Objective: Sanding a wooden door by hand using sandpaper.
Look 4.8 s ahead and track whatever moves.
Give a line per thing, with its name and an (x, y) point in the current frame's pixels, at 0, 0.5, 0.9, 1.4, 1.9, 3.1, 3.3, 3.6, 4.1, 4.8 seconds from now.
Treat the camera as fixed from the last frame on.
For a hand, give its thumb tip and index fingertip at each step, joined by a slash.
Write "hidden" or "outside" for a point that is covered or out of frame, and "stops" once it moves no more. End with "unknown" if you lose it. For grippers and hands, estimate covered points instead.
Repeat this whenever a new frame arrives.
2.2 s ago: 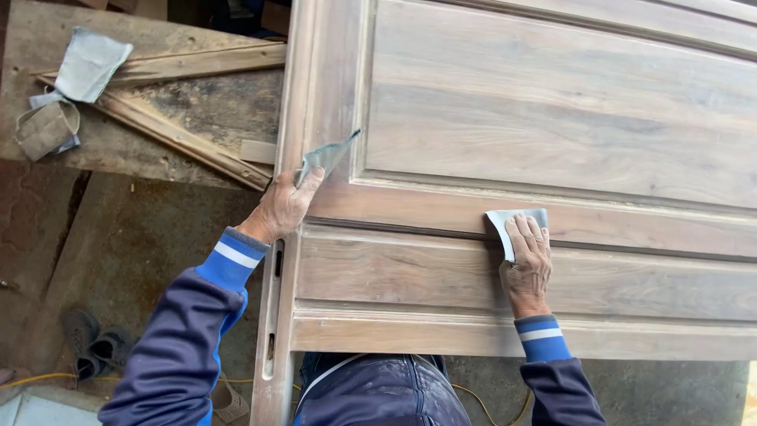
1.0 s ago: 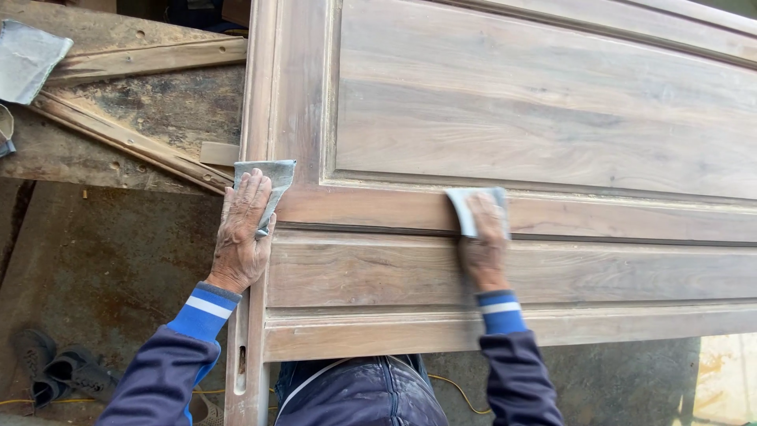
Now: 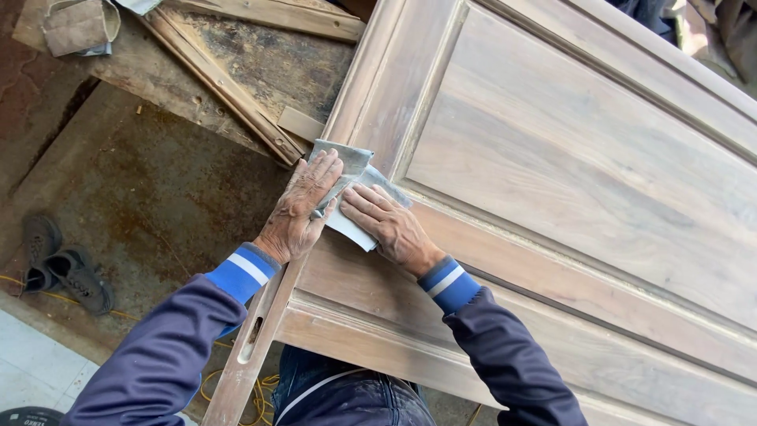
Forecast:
folded grey-blue sandpaper: (338, 170) (336, 170) (333, 170) (336, 170) (357, 178) (413, 208) (413, 210) (443, 226) (535, 276) (532, 276)
pale blue sandpaper sheet: (368, 208) (369, 209) (397, 219) (420, 218) (592, 289) (613, 313) (498, 260) (665, 332) (668, 325) (715, 341)
left hand: (332, 202)/(341, 161) (330, 202)/(338, 164) (331, 202)/(336, 163) (334, 201)/(340, 162) (342, 211)/(368, 171) (404, 240)/(432, 210) (402, 241)/(432, 212) (433, 254)/(464, 228) (515, 299)/(555, 283) (514, 295)/(546, 278)
right hand: (371, 222)/(348, 203) (373, 223)/(345, 206) (398, 240)/(371, 217) (420, 244)/(396, 214) (578, 292)/(583, 273) (582, 312)/(600, 298) (492, 275)/(502, 248) (651, 332)/(671, 320) (659, 328)/(672, 309) (697, 332)/(714, 328)

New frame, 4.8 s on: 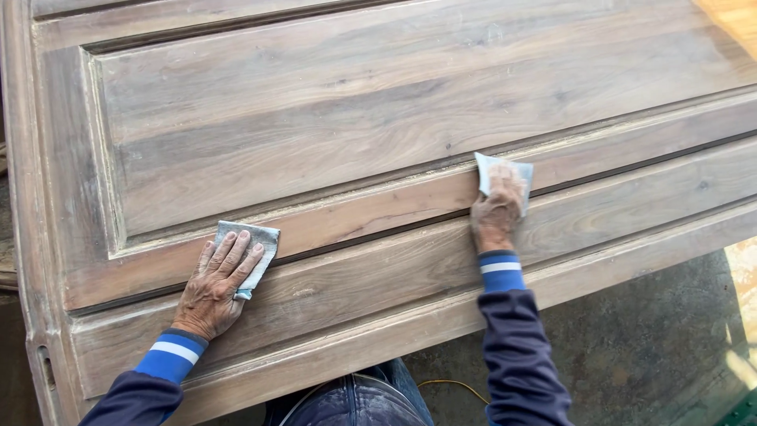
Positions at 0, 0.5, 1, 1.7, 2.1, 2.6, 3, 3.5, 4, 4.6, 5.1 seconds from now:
folded grey-blue sandpaper: (247, 253) (246, 252) (246, 252) (242, 256) (237, 255) (299, 242) (495, 189) (421, 213) (421, 212) (419, 210) (415, 209)
pale blue sandpaper sheet: (504, 180) (524, 175) (521, 185) (436, 201) (467, 204) (465, 273) (582, 269) (472, 201) (512, 194) (536, 181) (562, 171)
left hand: (248, 281)/(260, 246) (250, 280)/(260, 245) (250, 278)/(260, 244) (246, 283)/(257, 249) (243, 285)/(254, 248) (303, 271)/(313, 232) (489, 216)/(509, 187) (413, 237)/(434, 209) (421, 243)/(433, 207) stops
right hand: (486, 182)/(495, 169) (509, 183)/(514, 165) (509, 195)/(513, 172) (418, 216)/(426, 206) (460, 214)/(462, 201) (447, 278)/(456, 254) (567, 264)/(577, 249) (472, 215)/(466, 189) (510, 205)/(507, 180) (531, 193)/(525, 172) (558, 184)/(552, 161)

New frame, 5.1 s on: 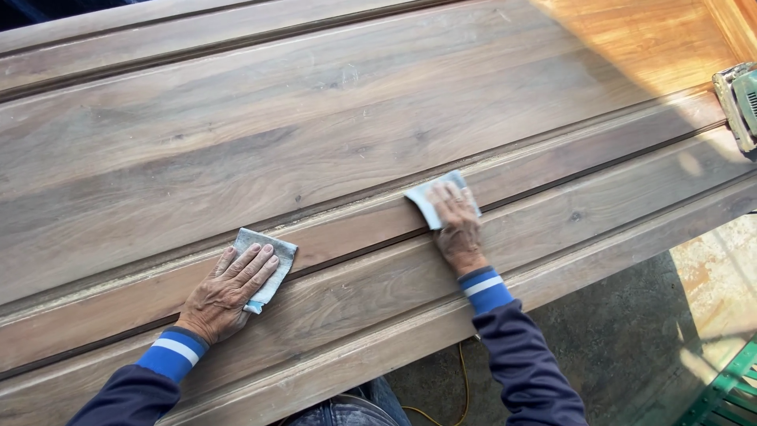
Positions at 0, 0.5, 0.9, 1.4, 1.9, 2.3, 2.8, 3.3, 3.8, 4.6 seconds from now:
folded grey-blue sandpaper: (263, 264) (267, 265) (264, 259) (267, 261) (264, 261) (262, 261) (254, 262) (257, 249) (151, 295) (113, 311)
pale blue sandpaper sheet: (442, 199) (504, 182) (475, 183) (502, 174) (453, 193) (348, 242) (330, 262) (346, 286) (380, 289) (252, 363)
left hand: (269, 298)/(278, 258) (269, 296)/(279, 258) (270, 295)/(278, 255) (269, 292)/(279, 253) (269, 298)/(277, 254) (267, 296)/(278, 256) (254, 289)/(270, 256) (257, 278)/(271, 246) (149, 333)/(170, 296) (121, 345)/(130, 303)
right hand: (442, 213)/(430, 189) (482, 191)/(480, 172) (470, 195)/(464, 172) (477, 185)/(479, 167) (448, 200)/(444, 180) (356, 249)/(342, 227) (337, 277)/(328, 244) (340, 304)/(337, 275) (369, 296)/(374, 274) (256, 372)/(231, 358)

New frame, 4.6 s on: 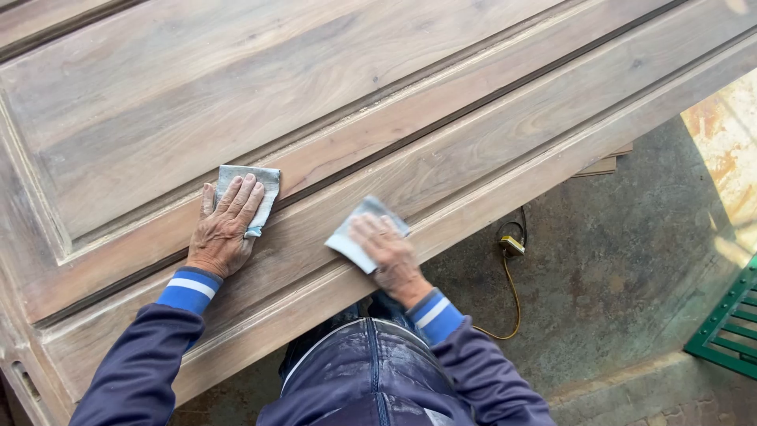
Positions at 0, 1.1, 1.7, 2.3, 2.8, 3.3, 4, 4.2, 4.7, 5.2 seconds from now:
folded grey-blue sandpaper: (247, 195) (412, 126) (438, 113) (438, 111) (437, 110) stops
pale blue sandpaper sheet: (367, 233) (483, 147) (483, 105) (553, 64) (598, 39) (562, 57) (532, 95) (561, 78) (520, 77) (490, 98)
left hand: (256, 226)/(261, 186) (418, 155)/(424, 117) (444, 140)/(449, 104) (446, 138)/(449, 102) (445, 135)/(447, 101) (442, 137)/(444, 101) (445, 138)/(447, 100) (441, 136)/(445, 101) stops
right hand: (370, 242)/(350, 229) (480, 159)/(469, 137) (498, 111)/(484, 87) (551, 77)/(542, 55) (590, 47)/(587, 28) (554, 70)/(550, 45) (530, 109)/(523, 84) (556, 90)/(551, 69) (520, 95)/(508, 72) (489, 117)/(479, 88)

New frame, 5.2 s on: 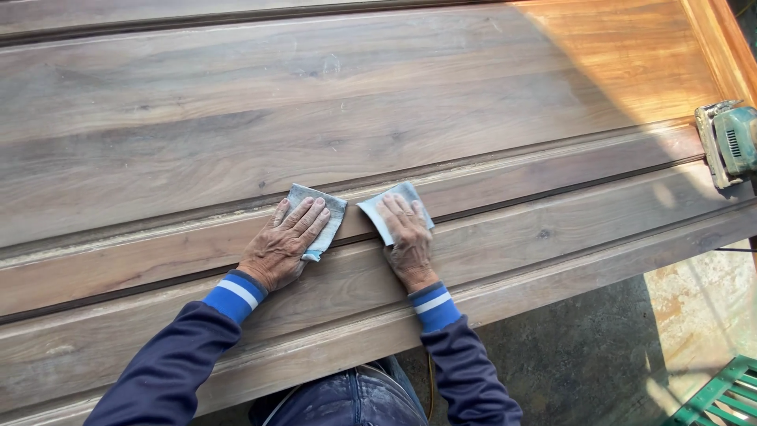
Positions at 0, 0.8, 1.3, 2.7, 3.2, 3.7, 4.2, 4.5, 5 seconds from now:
folded grey-blue sandpaper: (316, 217) (143, 232) (145, 235) (144, 238) (146, 239) (146, 240) (18, 279) stops
pale blue sandpaper sheet: (395, 212) (395, 194) (405, 216) (299, 222) (273, 228) (233, 253) (209, 255) (319, 241) (324, 241)
left hand: (315, 243)/(329, 211) (150, 267)/(161, 225) (152, 268)/(161, 228) (153, 272)/(161, 231) (154, 274)/(162, 232) (148, 275)/(160, 236) (35, 319)/(35, 270) stops
right hand: (392, 230)/(384, 200) (388, 200)/(387, 181) (397, 224)/(395, 202) (298, 231)/(281, 215) (275, 242)/(253, 219) (231, 273)/(214, 241) (216, 261)/(202, 239) (301, 246)/(300, 224) (312, 241)/(314, 220)

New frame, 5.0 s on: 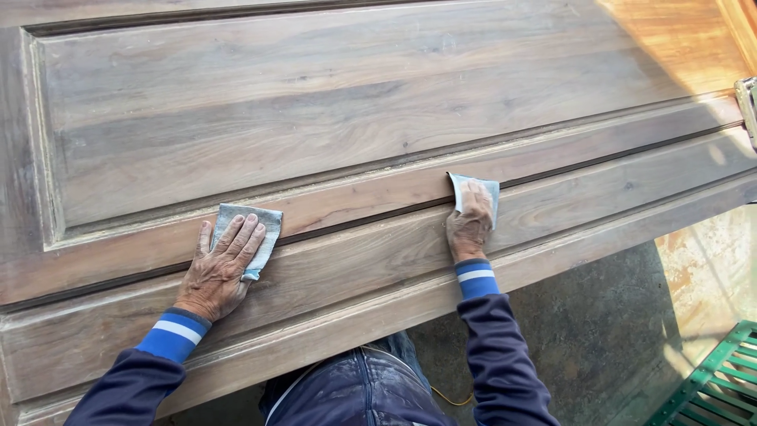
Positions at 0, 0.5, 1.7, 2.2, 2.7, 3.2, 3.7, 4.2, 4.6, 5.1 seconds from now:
folded grey-blue sandpaper: (247, 235) (249, 238) (249, 238) (234, 241) (95, 268) (93, 265) (98, 267) (96, 270) (309, 212) (98, 262)
pale blue sandpaper sheet: (474, 199) (463, 184) (493, 181) (419, 201) (271, 227) (253, 221) (281, 223) (214, 235) (400, 202) (322, 216)
left hand: (258, 270)/(263, 228) (261, 271)/(264, 230) (259, 272)/(264, 230) (247, 272)/(249, 233) (108, 300)/(110, 256) (110, 299)/(108, 254) (109, 303)/(113, 255) (116, 302)/(112, 256) (302, 243)/(319, 204) (98, 299)/(111, 255)
right hand: (463, 201)/(464, 183) (445, 188)/(442, 167) (469, 188)/(473, 171) (414, 210)/(412, 189) (270, 240)/(255, 216) (248, 232)/(235, 214) (283, 234)/(263, 214) (222, 252)/(191, 230) (387, 207)/(389, 186) (320, 233)/(314, 203)

